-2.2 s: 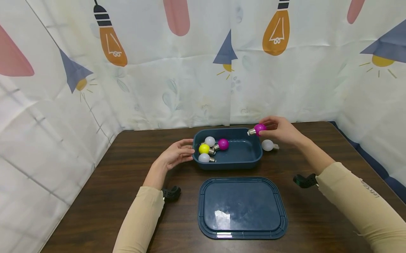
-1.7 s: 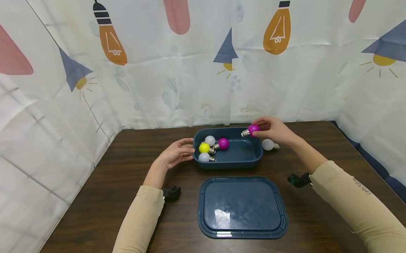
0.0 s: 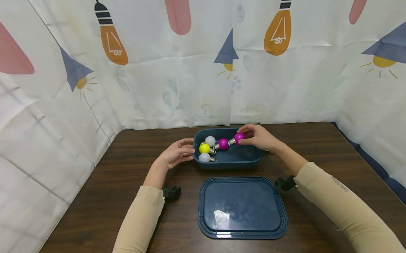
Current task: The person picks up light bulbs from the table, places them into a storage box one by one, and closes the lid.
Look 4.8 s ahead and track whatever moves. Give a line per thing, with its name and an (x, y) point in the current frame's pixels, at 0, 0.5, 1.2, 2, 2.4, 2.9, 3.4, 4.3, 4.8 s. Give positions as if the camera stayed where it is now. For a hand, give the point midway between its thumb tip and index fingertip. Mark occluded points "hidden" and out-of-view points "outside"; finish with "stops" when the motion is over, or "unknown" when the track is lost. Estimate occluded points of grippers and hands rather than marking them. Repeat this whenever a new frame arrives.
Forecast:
magenta light bulb: (239, 139) (235, 141) (231, 143) (228, 145) (227, 146) (226, 147) stops
right hand: (233, 138) (229, 141) (225, 143) (222, 145) (220, 146) (219, 147) (223, 142) (239, 136) (246, 134)

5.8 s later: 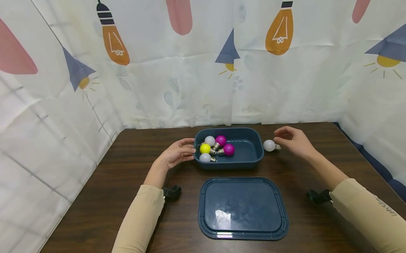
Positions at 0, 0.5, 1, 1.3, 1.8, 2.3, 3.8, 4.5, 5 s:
white light bulb: (270, 145) (270, 145) (270, 145) (269, 145) (270, 146) (269, 146) (269, 134) (260, 132) (251, 133)
right hand: (270, 136) (272, 139) (268, 143) (267, 143) (265, 144) (265, 146) (266, 134) (256, 132) (246, 133)

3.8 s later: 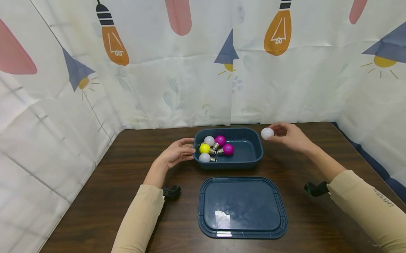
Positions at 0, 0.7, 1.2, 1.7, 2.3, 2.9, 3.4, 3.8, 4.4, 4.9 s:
white light bulb: (268, 134) (259, 132) (250, 133) (243, 134) (238, 138) (232, 143) (228, 146) (227, 148) (224, 152) (224, 154)
right hand: (264, 134) (255, 132) (245, 133) (239, 134) (232, 138) (226, 144) (223, 147) (221, 149) (218, 153) (218, 155)

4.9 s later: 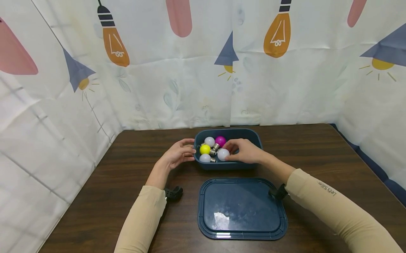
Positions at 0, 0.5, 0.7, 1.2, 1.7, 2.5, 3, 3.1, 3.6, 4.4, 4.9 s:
left hand: (189, 146) (189, 146) (188, 146) (187, 148) (183, 155) (185, 167) (187, 172) (188, 173) (188, 178) (188, 187) (192, 187)
right hand: (218, 156) (219, 155) (220, 154) (231, 146) (248, 141) (266, 145) (273, 160) (273, 162) (275, 175) (275, 188) (274, 190)

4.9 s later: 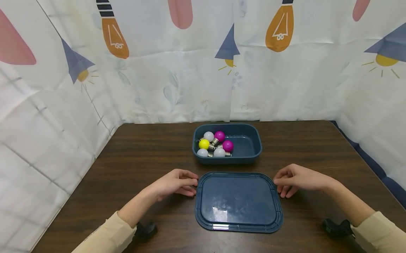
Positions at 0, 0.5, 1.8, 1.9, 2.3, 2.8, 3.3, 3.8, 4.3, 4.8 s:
dark blue box lid: (239, 202) (238, 197) (241, 192) (242, 191) (245, 189) (243, 181) (241, 171) (236, 162) (234, 155) (233, 147)
left hand: (190, 182) (193, 181) (195, 181) (195, 181) (196, 180) (193, 172) (190, 164) (187, 157) (187, 149) (186, 145)
right hand: (271, 186) (272, 186) (272, 180) (273, 179) (276, 176) (277, 168) (273, 156) (268, 147) (266, 140) (264, 136)

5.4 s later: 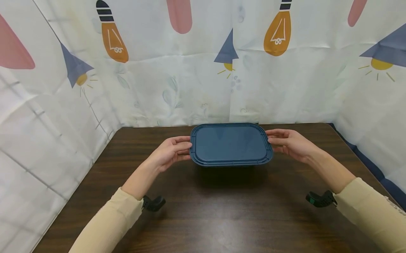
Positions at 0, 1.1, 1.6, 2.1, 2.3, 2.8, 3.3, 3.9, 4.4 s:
dark blue box lid: (231, 144) (227, 136) (226, 132) (226, 131) (226, 130) (227, 132) (232, 137) (231, 146) (231, 147)
left hand: (186, 142) (183, 133) (181, 131) (181, 131) (181, 131) (180, 135) (183, 144) (186, 152) (186, 152)

